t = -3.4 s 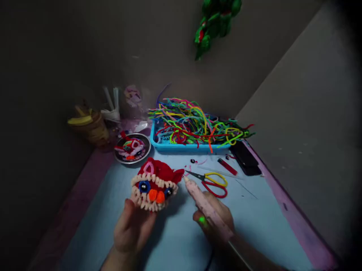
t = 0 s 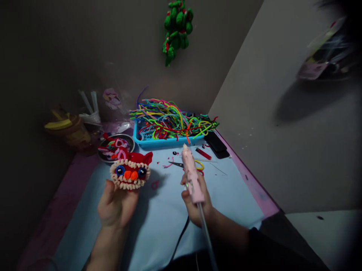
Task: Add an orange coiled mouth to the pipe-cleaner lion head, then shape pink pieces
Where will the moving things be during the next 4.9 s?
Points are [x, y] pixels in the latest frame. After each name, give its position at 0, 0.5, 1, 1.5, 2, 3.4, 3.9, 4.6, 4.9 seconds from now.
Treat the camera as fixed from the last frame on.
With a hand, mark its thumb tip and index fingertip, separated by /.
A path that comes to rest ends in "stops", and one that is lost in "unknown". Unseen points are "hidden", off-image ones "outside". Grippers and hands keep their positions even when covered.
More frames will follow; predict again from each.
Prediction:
red pipe-cleaner lion head: [131, 172] [133, 172] [136, 174] [137, 175] [137, 175] [136, 175] [134, 175] stops
pink hot glue gun: hidden hidden [176, 200] [173, 197] [173, 197] [173, 197] [170, 199] stops
left hand: [106, 175]/[117, 158] [109, 176]/[123, 159] [106, 183]/[124, 161] [107, 186]/[123, 162] [107, 187]/[122, 164] [105, 186]/[122, 162] [100, 185]/[120, 160] stops

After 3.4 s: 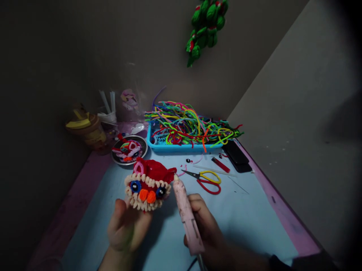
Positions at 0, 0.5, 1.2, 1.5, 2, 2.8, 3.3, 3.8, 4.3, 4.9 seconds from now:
red pipe-cleaner lion head: [148, 185] [146, 185] [144, 184] [144, 183] [145, 183] [150, 187] [149, 187] [148, 186] [146, 186] [138, 179]
pink hot glue gun: [188, 216] [185, 217] [182, 220] [182, 218] [192, 213] [190, 217] [187, 220] [188, 219] [190, 214] [197, 192]
left hand: [115, 195]/[135, 169] [111, 195]/[133, 166] [109, 195]/[132, 169] [108, 194]/[132, 169] [111, 193]/[133, 168] [119, 199]/[137, 172] [121, 199]/[136, 171] [116, 199]/[133, 171] [115, 199]/[130, 173] [114, 184]/[129, 165]
right hand: [182, 234]/[182, 217] [179, 238]/[181, 222] [178, 246]/[181, 226] [179, 245]/[181, 226] [184, 237]/[182, 220] [186, 243]/[183, 225] [182, 248]/[181, 229] [184, 245]/[181, 228] [181, 245]/[184, 224] [204, 217]/[182, 203]

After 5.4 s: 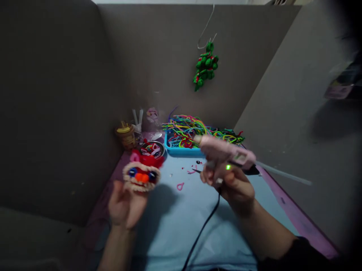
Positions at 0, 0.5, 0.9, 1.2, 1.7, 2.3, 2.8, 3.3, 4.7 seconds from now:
red pipe-cleaner lion head: [142, 173] [154, 162] [161, 155] [165, 152] [171, 159] [187, 164] [185, 166] [181, 166] [178, 164]
pink hot glue gun: [225, 155] [133, 184] [131, 183] stops
pink pipe-cleaner ear loop: [180, 186] [180, 186] [180, 185] [180, 185] [195, 164] [198, 165] [197, 166] [196, 162] [191, 161]
right hand: [224, 173]/[213, 174] [126, 183]/[128, 186] [167, 189]/[162, 188] [184, 183]/[181, 180] [200, 161]/[198, 164] [205, 159]/[202, 162] [202, 161]/[202, 165] [202, 157]/[200, 159] [220, 138]/[216, 141]

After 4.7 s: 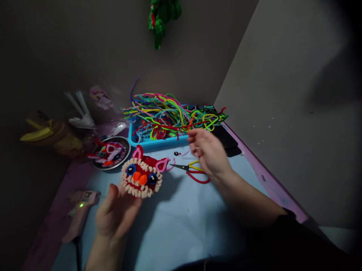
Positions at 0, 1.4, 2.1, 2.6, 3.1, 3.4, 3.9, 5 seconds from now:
red pipe-cleaner lion head: [142, 176] [101, 175] [100, 173] [98, 174] [107, 172] [113, 170] [140, 174] [149, 183]
pink pipe-cleaner ear loop: [162, 166] [112, 155] [110, 152] [105, 153] [116, 152] [124, 152] [155, 159] [178, 179]
left hand: [107, 182]/[130, 163] [66, 191]/[85, 173] [66, 190]/[83, 169] [66, 189]/[83, 171] [76, 185]/[91, 166] [82, 183]/[99, 163] [112, 180]/[129, 161] [143, 203]/[139, 172]
right hand: [196, 131]/[191, 133] [167, 180]/[173, 173] [179, 196]/[179, 198] [173, 222]/[168, 199] [174, 201]/[169, 181] [177, 215]/[168, 203] [177, 163]/[176, 165] [178, 183]/[173, 181]

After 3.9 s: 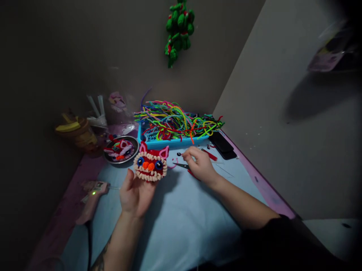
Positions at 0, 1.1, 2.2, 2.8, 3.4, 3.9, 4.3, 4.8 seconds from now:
red pipe-cleaner lion head: [150, 165] [160, 170] [160, 169] [160, 169] [160, 168] [154, 167] [155, 168] [152, 167]
pink pipe-cleaner ear loop: [164, 154] [184, 168] [180, 167] [183, 167] [182, 166] [169, 158] [171, 158] [167, 156]
left hand: [129, 167]/[142, 154] [156, 184]/[151, 162] [149, 180]/[152, 161] unknown
right hand: [182, 157]/[181, 160] [184, 171]/[180, 168] [187, 160]/[182, 152] [184, 167]/[181, 167] [185, 161]/[179, 148] [174, 163]/[174, 161] [173, 163]/[175, 164] [172, 165]/[173, 163]

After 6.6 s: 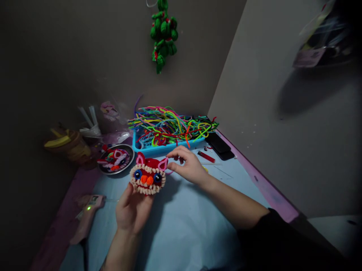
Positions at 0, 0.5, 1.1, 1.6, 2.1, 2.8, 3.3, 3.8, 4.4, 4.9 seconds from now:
red pipe-cleaner lion head: [148, 176] [149, 176] [138, 174] [133, 174] [138, 172] [138, 174] [136, 177] [137, 176] [136, 177] hidden
pink pipe-cleaner ear loop: [163, 164] [164, 164] [151, 159] [146, 158] [150, 158] [149, 159] [148, 160] [148, 159] [147, 159] hidden
left hand: [131, 181]/[137, 164] [132, 182]/[138, 165] [111, 182]/[126, 164] [105, 185]/[121, 165] [116, 182]/[129, 164] [138, 186]/[128, 167] [147, 186]/[133, 170] stops
right hand: [164, 164]/[165, 160] [182, 149]/[181, 158] [186, 179]/[171, 165] [190, 145]/[202, 152] [182, 158]/[180, 145] [165, 170]/[164, 174] [157, 187]/[143, 187] [158, 184]/[145, 184] [158, 183]/[146, 185] [166, 169]/[164, 172]

